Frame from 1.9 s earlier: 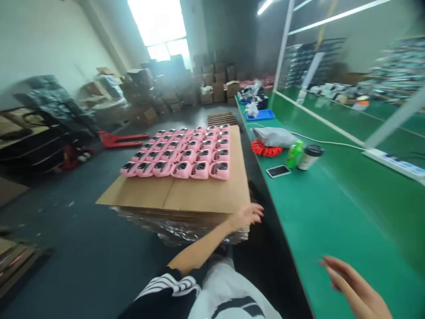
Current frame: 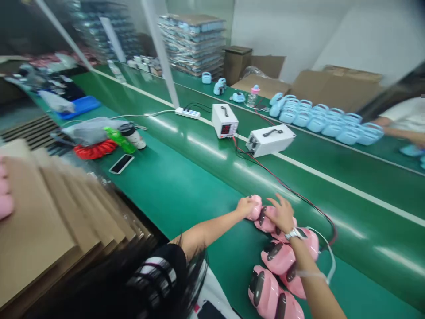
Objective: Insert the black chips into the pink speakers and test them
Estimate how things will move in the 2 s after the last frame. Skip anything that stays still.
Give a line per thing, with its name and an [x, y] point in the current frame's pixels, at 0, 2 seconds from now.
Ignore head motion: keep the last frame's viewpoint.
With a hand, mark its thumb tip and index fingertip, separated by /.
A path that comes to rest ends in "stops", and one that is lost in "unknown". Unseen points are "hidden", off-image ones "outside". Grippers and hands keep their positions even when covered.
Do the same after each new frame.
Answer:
pink speaker: [253, 207] [248, 220]
pink speaker: [267, 219] [264, 234]
left hand: [260, 202]/[258, 202] [179, 240]/[179, 240]
right hand: [264, 203]/[267, 200] [232, 263]/[236, 253]

